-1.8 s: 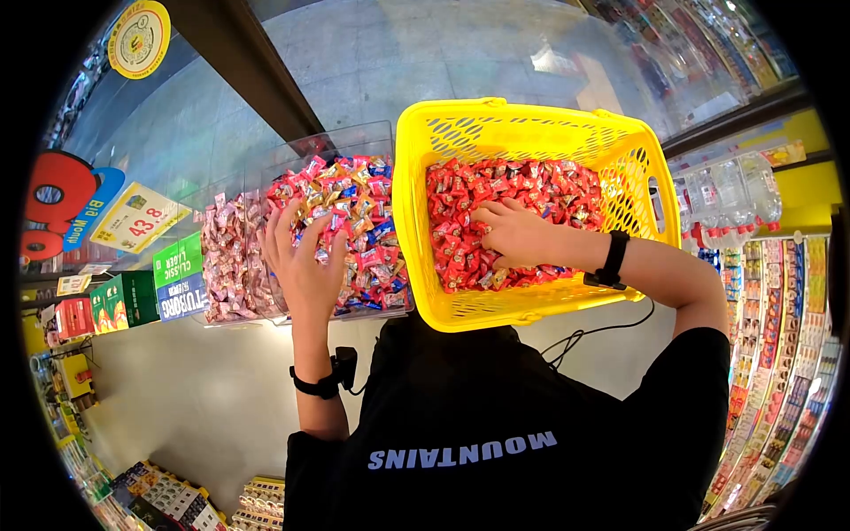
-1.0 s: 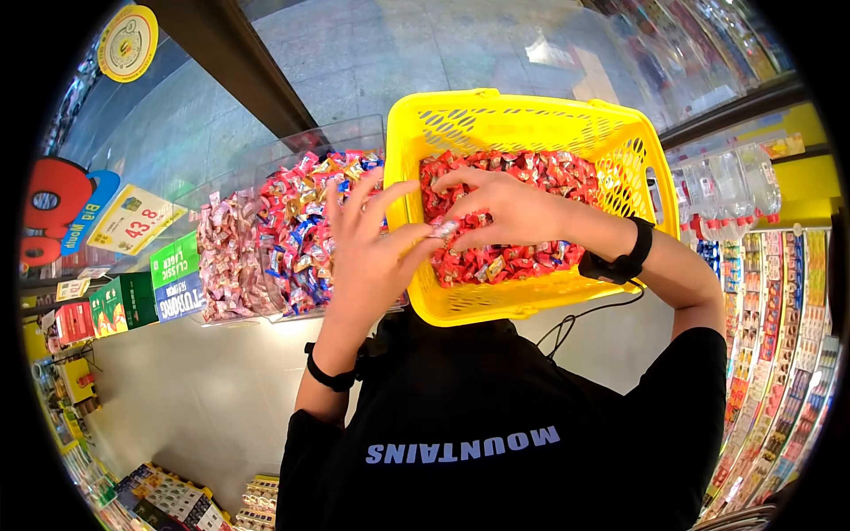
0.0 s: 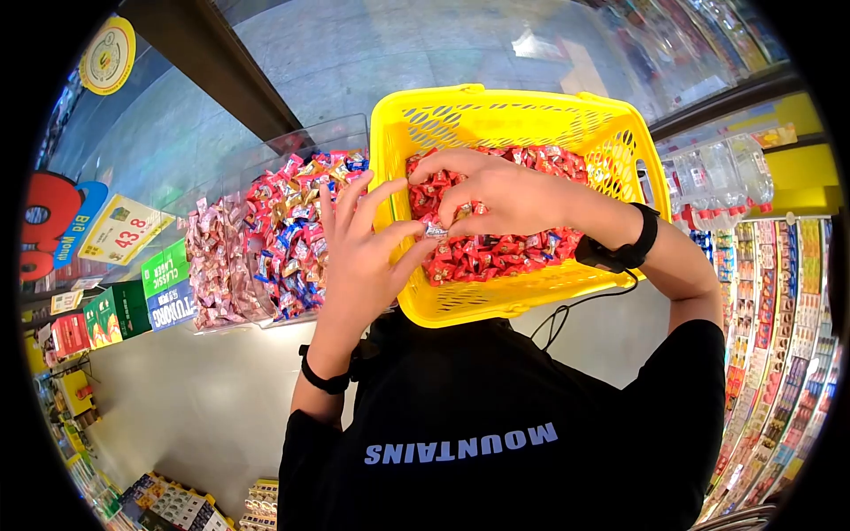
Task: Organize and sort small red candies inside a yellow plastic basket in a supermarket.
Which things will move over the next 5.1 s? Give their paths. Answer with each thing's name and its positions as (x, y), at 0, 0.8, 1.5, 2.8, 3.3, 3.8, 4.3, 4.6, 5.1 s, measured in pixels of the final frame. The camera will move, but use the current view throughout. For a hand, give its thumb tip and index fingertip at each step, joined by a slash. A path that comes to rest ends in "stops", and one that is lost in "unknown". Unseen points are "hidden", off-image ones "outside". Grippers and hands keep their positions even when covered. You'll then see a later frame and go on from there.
left hand: (427, 246)/(416, 229) (410, 250)/(399, 217) (334, 250)/(334, 216) (358, 250)/(354, 225) (365, 256)/(363, 232) (362, 257)/(359, 235) (434, 250)/(428, 222) (373, 219)/(369, 207) (480, 160)/(505, 131)
right hand: (457, 234)/(458, 226) (446, 242)/(437, 235) (456, 184)/(440, 172) (429, 182)/(426, 172) (429, 188)/(426, 181) (427, 177)/(426, 173) (451, 233)/(442, 215) (535, 240)/(522, 213) (623, 222)/(627, 212)

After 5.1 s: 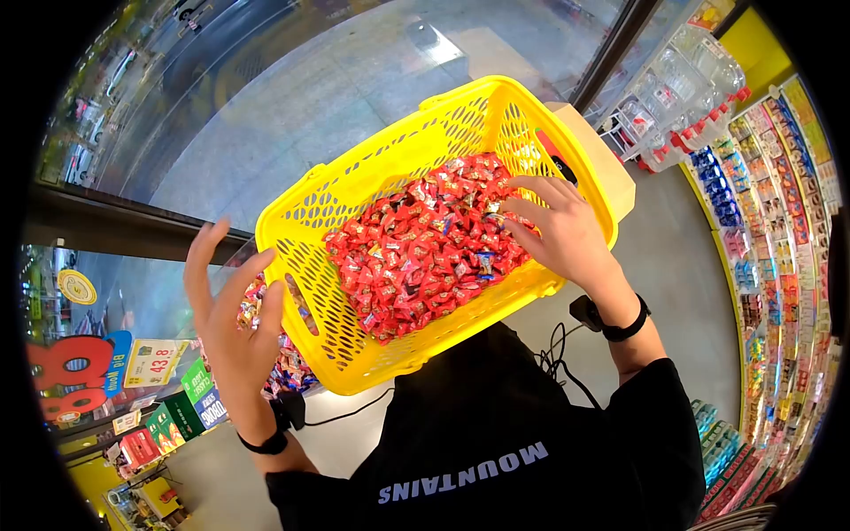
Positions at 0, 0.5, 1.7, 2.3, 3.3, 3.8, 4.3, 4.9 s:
left hand: (267, 282)/(265, 253) (487, 252)/(485, 236) (274, 356)/(268, 362) (305, 331)/(264, 307) (305, 335)/(269, 310) (366, 366)/(351, 338) (281, 342)/(265, 333) (284, 337)/(269, 325)
right hand: (513, 224)/(511, 210) (532, 205)/(533, 188) (519, 208)/(519, 195) (519, 213)/(519, 204) (383, 290)/(379, 288) (370, 370)/(339, 371) (468, 273)/(457, 260) (458, 267)/(446, 258)

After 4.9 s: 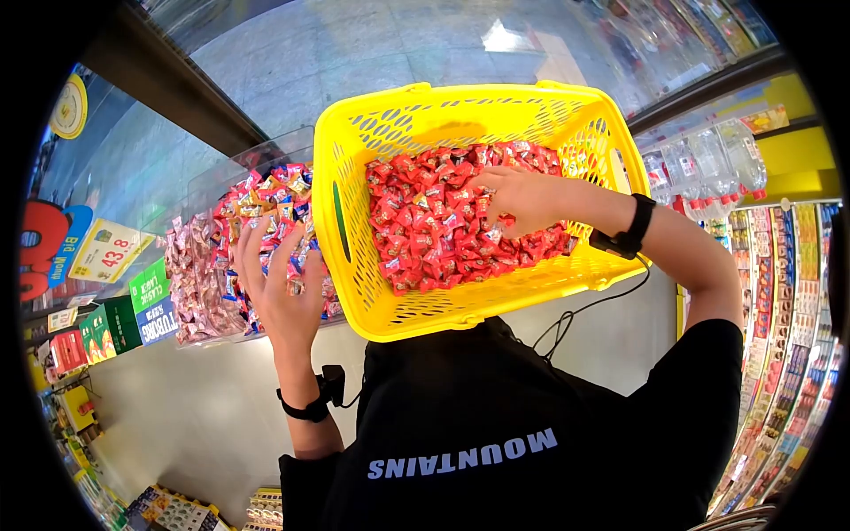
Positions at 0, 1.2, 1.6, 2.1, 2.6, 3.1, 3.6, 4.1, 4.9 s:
pink and white wrapped candy: (493, 235) (300, 236) hidden hidden hidden hidden hidden hidden hidden
pink and white wrapped candy: hidden hidden hidden (394, 269) (285, 251) hidden hidden hidden hidden
pink and white wrapped candy: hidden hidden hidden hidden hidden hidden (388, 273) (305, 263) hidden
left hand: (310, 255)/(301, 234) (297, 257)/(282, 247) (299, 262)/(281, 242) (392, 284)/(376, 262) (281, 268)/(273, 267) (291, 272)/(283, 264) (370, 284)/(350, 259) (300, 277)/(290, 261) (342, 280)/(329, 261)
right hand: (511, 239)/(499, 228) (470, 228)/(451, 210) (460, 224)/(445, 207) (413, 275)/(399, 252) (434, 242)/(419, 225) (454, 257)/(445, 243) (399, 271)/(391, 261) (420, 280)/(401, 253) (336, 303)/(349, 278)

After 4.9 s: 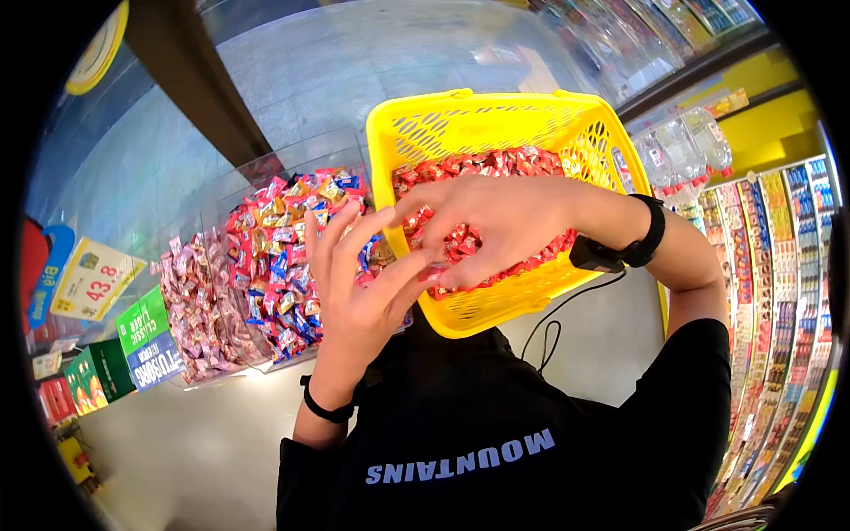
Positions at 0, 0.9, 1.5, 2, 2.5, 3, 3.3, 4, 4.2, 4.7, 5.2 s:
pink and white wrapped candy: hidden hidden hidden hidden hidden (485, 271) (380, 239) hidden hidden hidden hidden
gold and white wrapped candy: hidden hidden hidden hidden hidden hidden hidden (448, 214) (466, 257) (342, 261) hidden
left hand: (422, 276)/(420, 253) (404, 261)/(405, 239) (424, 284)/(411, 262) (352, 263)/(345, 256) (437, 268)/(425, 242) (476, 288)/(470, 262) (382, 258)/(360, 241) (418, 262)/(403, 233) (455, 272)/(459, 238) (344, 275)/(329, 259) (347, 283)/(331, 261)
right hand: (446, 291)/(439, 270) (476, 239)/(473, 232) (466, 263)/(450, 249) (486, 277)/(473, 265) (484, 260)/(479, 253) (503, 271)/(495, 273) (475, 224)/(453, 205) (462, 222)/(451, 211) (476, 260)/(456, 249) (468, 206)/(455, 188) (468, 204)/(461, 184)

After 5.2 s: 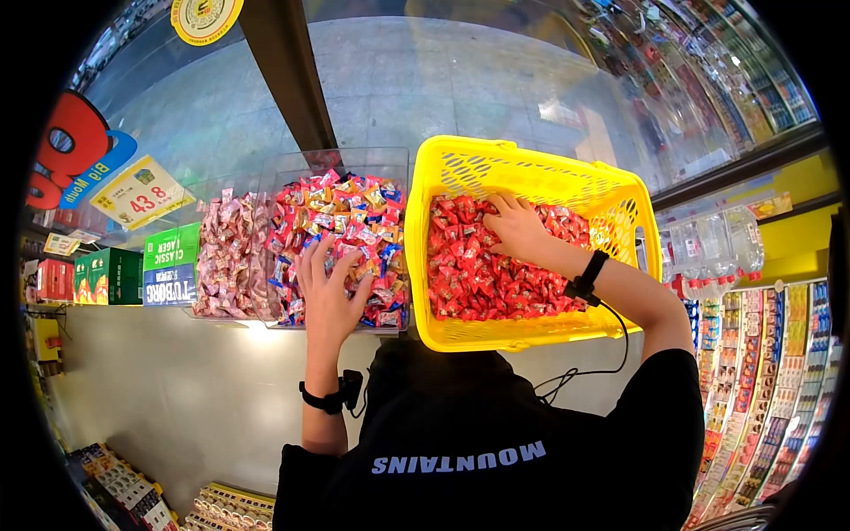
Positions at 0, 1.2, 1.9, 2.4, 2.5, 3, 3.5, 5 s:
pink and white wrapped candy: hidden hidden hidden (449, 236) (446, 257) (421, 285) hidden hidden
left hand: (365, 277)/(356, 255) (413, 294)/(398, 261) (359, 267)/(350, 244) (371, 270)/(364, 244) (400, 282)/(392, 247) (421, 292)/(411, 274) (384, 290)/(381, 242) (560, 271)/(572, 262)
right hand: (491, 245)/(490, 224) (456, 258)/(455, 250) (459, 247)/(456, 227) (459, 242)/(450, 232) (457, 254)/(447, 249) (447, 275)/(427, 271) (503, 274)/(481, 253) (639, 297)/(647, 286)

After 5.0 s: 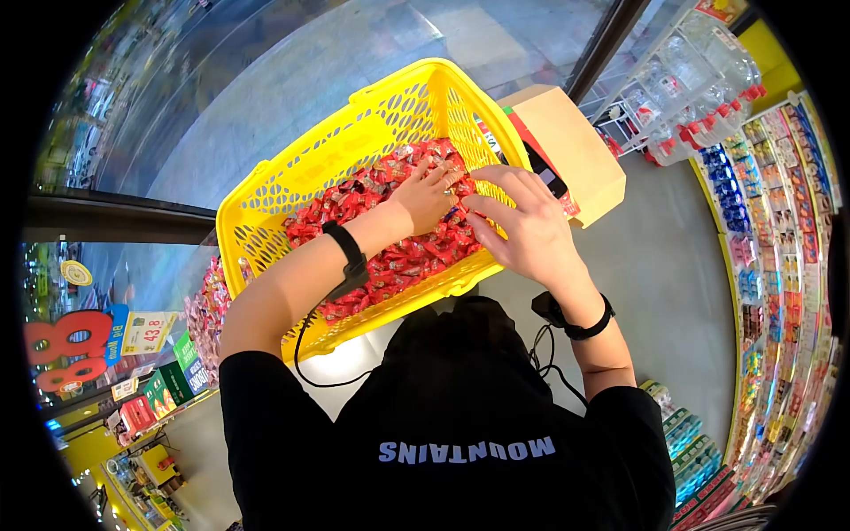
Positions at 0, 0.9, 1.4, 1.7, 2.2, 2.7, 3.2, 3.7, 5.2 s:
blue wrapped candy: (458, 212) (256, 226) hidden hidden hidden hidden hidden hidden hidden
gold wrapped candy: hidden (449, 207) (449, 207) (449, 207) (449, 207) (446, 197) (455, 208) (387, 244) hidden
left hand: (440, 214)/(453, 195) (243, 235)/(238, 231) (239, 307)/(234, 305) (203, 294)/(191, 279) (379, 209)/(385, 190) (440, 199)/(440, 186) (444, 220)/(448, 196) (326, 285)/(321, 264) (252, 321)/(231, 296)
right hand: (476, 221)/(475, 202) (476, 211)/(472, 194) (486, 204)/(474, 185) (487, 202)/(473, 187) (477, 210)/(467, 195) (477, 214)/(475, 196) (474, 219)/(473, 191) (363, 280)/(347, 245) (274, 288)/(270, 282)

